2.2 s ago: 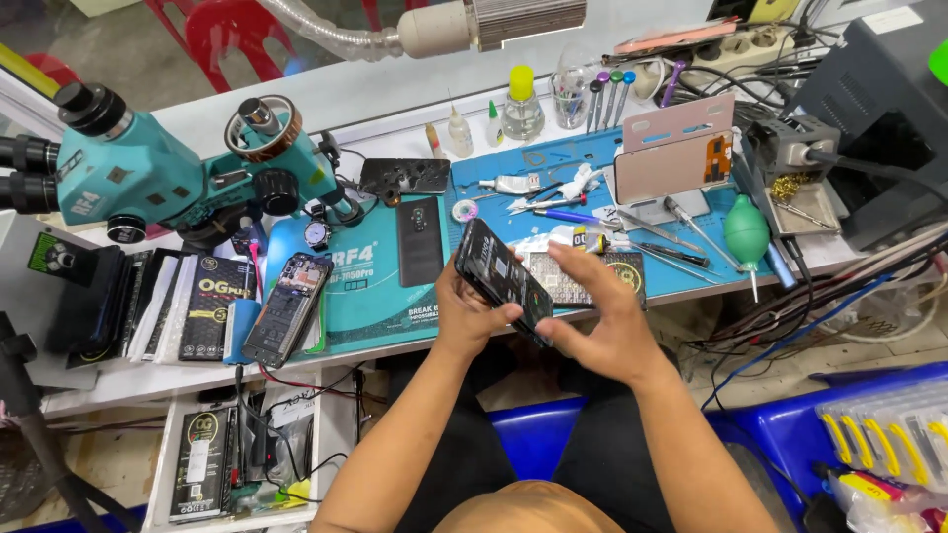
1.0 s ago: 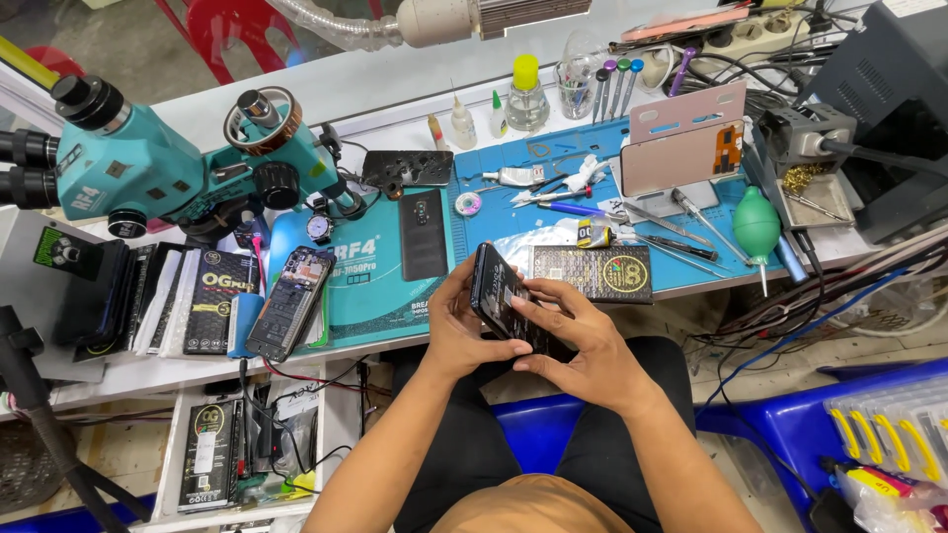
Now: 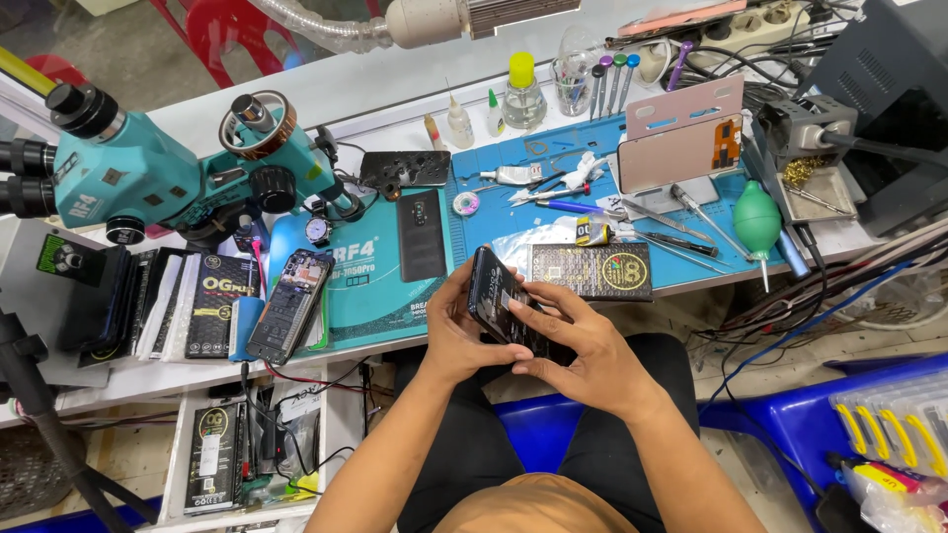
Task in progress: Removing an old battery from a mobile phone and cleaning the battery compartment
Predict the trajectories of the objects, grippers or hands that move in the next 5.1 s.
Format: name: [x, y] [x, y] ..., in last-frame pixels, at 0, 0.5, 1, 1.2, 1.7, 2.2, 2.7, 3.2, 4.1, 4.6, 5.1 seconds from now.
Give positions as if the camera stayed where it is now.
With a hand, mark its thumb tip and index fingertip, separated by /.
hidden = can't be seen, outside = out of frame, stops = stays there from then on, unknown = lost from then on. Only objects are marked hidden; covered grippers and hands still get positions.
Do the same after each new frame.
black smartphone with printed screen protector: [502, 301] [501, 302] [498, 308] [489, 300] [462, 282] [498, 290] [518, 306] [485, 323] [502, 341] [526, 313] [513, 314]
left hand: [528, 360]/[484, 252] [528, 362]/[489, 256] [520, 351]/[491, 270] [492, 315]/[491, 265] [471, 297]/[444, 227] [516, 296]/[479, 257] [536, 335]/[540, 323] [518, 336]/[541, 325] [539, 366]/[546, 360] [475, 326]/[455, 277] [513, 325]/[519, 321]
right hand: [510, 364]/[506, 301] [507, 363]/[500, 301] [491, 416]/[488, 296] [490, 405]/[488, 288] [541, 324]/[491, 318] [550, 330]/[504, 328] [562, 338]/[513, 354] [543, 351]/[535, 326] [524, 355]/[520, 346] [551, 331]/[553, 317] [537, 333]/[538, 318]

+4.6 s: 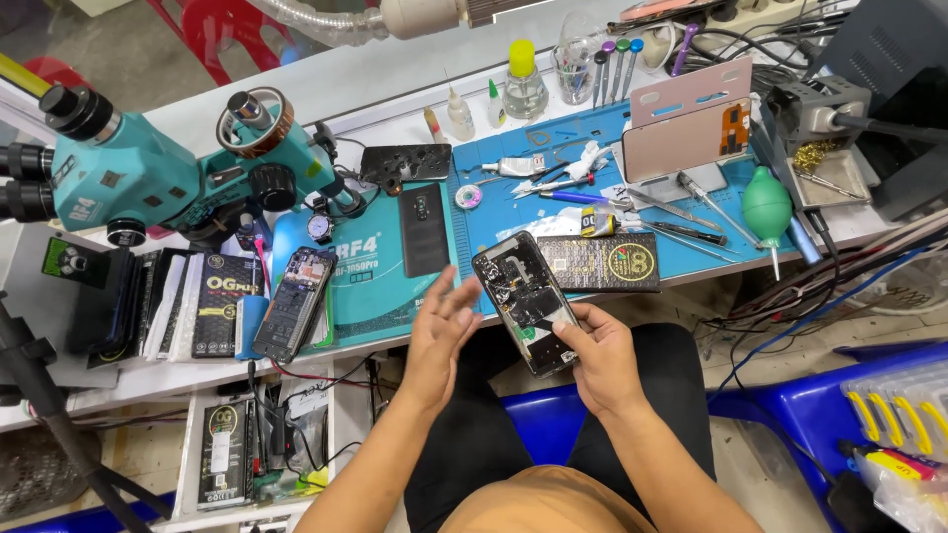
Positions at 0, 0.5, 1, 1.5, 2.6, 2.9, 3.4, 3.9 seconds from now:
black smartphone with printed screen protector: [529, 303] [516, 305] [378, 331] [394, 321] [456, 269] [456, 271] [457, 274] [474, 272]
dark phone back cover: [424, 230] [424, 230] [424, 230] [456, 232] [433, 269] [436, 270] [442, 270] [461, 274]
left hand: [477, 318]/[456, 268] [516, 317]/[522, 312] [376, 340]/[379, 354] [389, 323]/[388, 317] [416, 288]/[461, 262] [418, 288]/[463, 264] [453, 271]/[468, 270] [458, 269]/[471, 263]
right hand: [555, 322]/[557, 308] [540, 324]/[541, 309] [439, 247]/[466, 223] [487, 240]/[474, 220] [458, 310]/[451, 259] [459, 314]/[452, 263] [473, 315]/[461, 261] [502, 286]/[506, 275]

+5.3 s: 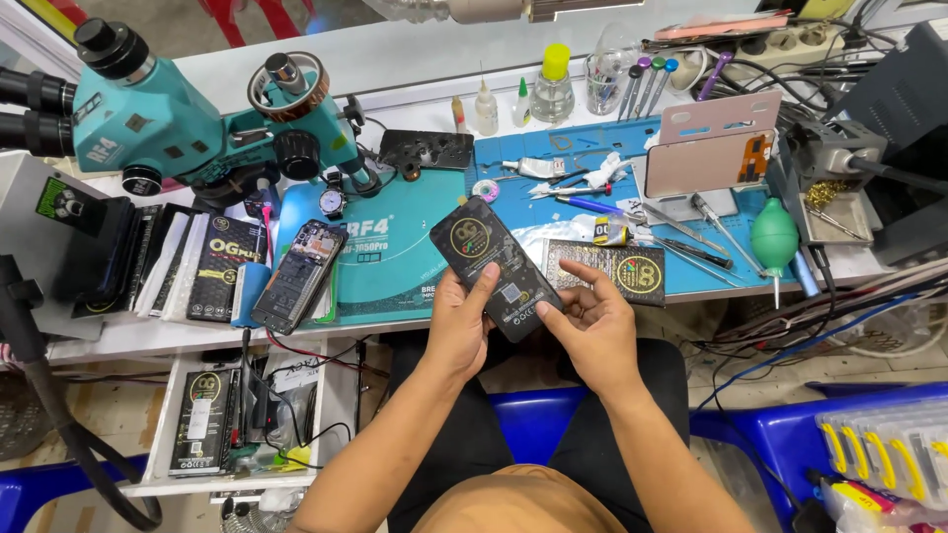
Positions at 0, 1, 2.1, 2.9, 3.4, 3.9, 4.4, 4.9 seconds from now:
black smartphone with printed screen protector: [495, 269] [487, 268] [431, 291] [381, 305] [386, 285] [376, 299] [377, 297] [389, 277]
small translucent needle-tip bottle: [486, 111] [486, 111] [486, 111] [495, 108] [506, 183] [502, 213] [502, 213] [530, 211]
crumpled white tissue: [604, 170] [604, 170] [604, 170] [604, 170] [604, 170] [615, 160] [518, 257] [526, 252]
left hand: [492, 257]/[489, 253] [484, 262]/[477, 261] [433, 287]/[423, 272] [384, 307]/[375, 285] [388, 286]/[374, 264] [374, 292]/[363, 281] [375, 286]/[366, 277] [384, 266]/[378, 262]
right hand: [547, 306]/[568, 261] [537, 302]/[567, 257] [615, 209]/[621, 214] [494, 106]/[508, 81] [508, 180]/[512, 169] [603, 188]/[597, 177] [551, 273]/[518, 242] [518, 225]/[522, 191]

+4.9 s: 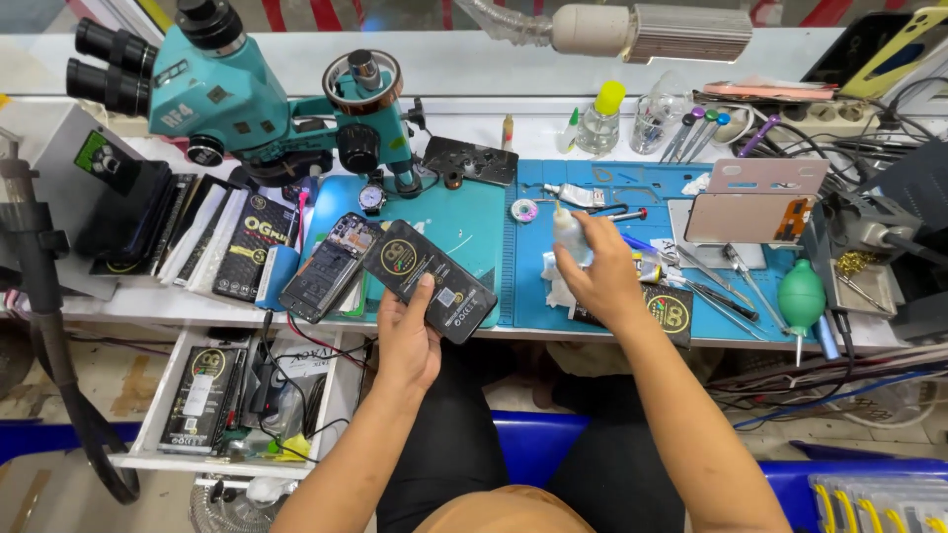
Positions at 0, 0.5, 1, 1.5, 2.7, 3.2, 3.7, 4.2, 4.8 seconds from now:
black smartphone with printed screen protector: [430, 281] [460, 275] [459, 271] [460, 272] [455, 268] [445, 262] [461, 261] [470, 252] [470, 247]
small translucent needle-tip bottle: [570, 237] [630, 345] [637, 354] [636, 357] [594, 254] [557, 219] stops
crumpled white tissue: [557, 277] [557, 277] [557, 277] [557, 277] [557, 277] [557, 277] [570, 273] [553, 278] [519, 286]
left hand: [428, 270]/[419, 265] [458, 266]/[452, 264] [456, 261]/[448, 257] [460, 259]/[452, 256] [452, 259]/[445, 256] [442, 250]/[435, 245] [458, 249]/[452, 248] [471, 242]/[461, 240] [468, 235]/[457, 232]
right hand: [558, 249]/[568, 217] [615, 351]/[625, 329] [619, 356]/[629, 335] [620, 360]/[630, 337] [586, 271]/[600, 239] [564, 252]/[578, 222] [578, 276]/[592, 270] [559, 279]/[548, 262] [540, 305]/[515, 290]

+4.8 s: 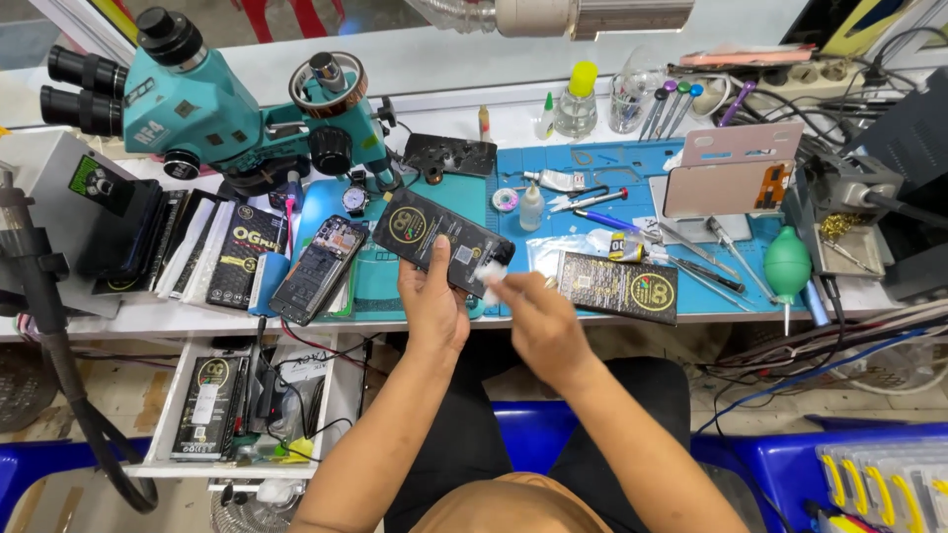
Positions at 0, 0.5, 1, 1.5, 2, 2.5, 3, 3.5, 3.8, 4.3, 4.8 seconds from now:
black smartphone with printed screen protector: [443, 243] [452, 245] [450, 244] [463, 258] [472, 267] [490, 293] [504, 317] [500, 316] [499, 312] [477, 271] [481, 254]
crumpled white tissue: [492, 277] [511, 261] [505, 289] [512, 282] [579, 249] [523, 306] [521, 273] [523, 274] [519, 279] [551, 312] [530, 295]
left hand: [439, 231]/[429, 229] [450, 234]/[441, 232] [448, 233]/[439, 233] [457, 243]/[453, 245] [467, 256]/[462, 253] [490, 283]/[485, 273] [505, 307]/[501, 291] [509, 311]/[506, 291] [500, 298]/[498, 280] [480, 266]/[474, 257] [478, 244]/[464, 240]
right hand: [514, 295]/[487, 281] [528, 275]/[506, 265] [525, 305]/[503, 289] [535, 301]/[510, 284] [592, 260]/[573, 246] [554, 307]/[519, 304] [553, 290]/[520, 281] [555, 286]/[522, 277] [550, 293]/[517, 286] [582, 323]/[549, 309] [545, 323]/[523, 297]

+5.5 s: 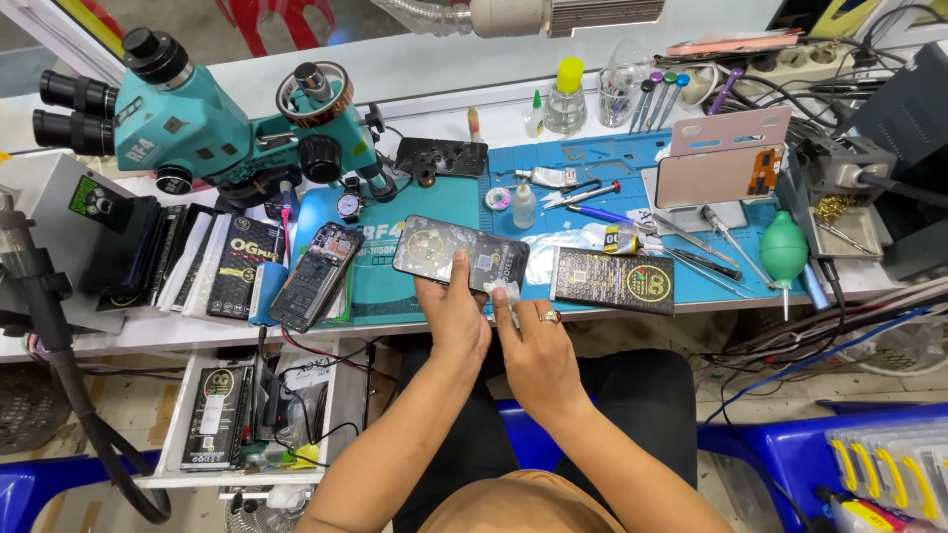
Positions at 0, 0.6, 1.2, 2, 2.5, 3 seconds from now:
black smartphone with printed screen protector: [461, 258] [466, 261] [457, 268] [459, 274] [493, 319] [501, 330]
crumpled white tissue: [501, 299] [488, 296] [492, 312] [535, 255] stops
left hand: [464, 249]/[440, 245] [473, 255]/[445, 248] [454, 256]/[440, 255] [455, 262]/[444, 255] [499, 316]/[495, 288] [507, 329]/[506, 299]
right hand: [517, 319]/[497, 291] [500, 324]/[480, 294] [516, 338]/[488, 315] [557, 283]/[535, 259] [545, 242]/[536, 230] [519, 263]/[511, 254]

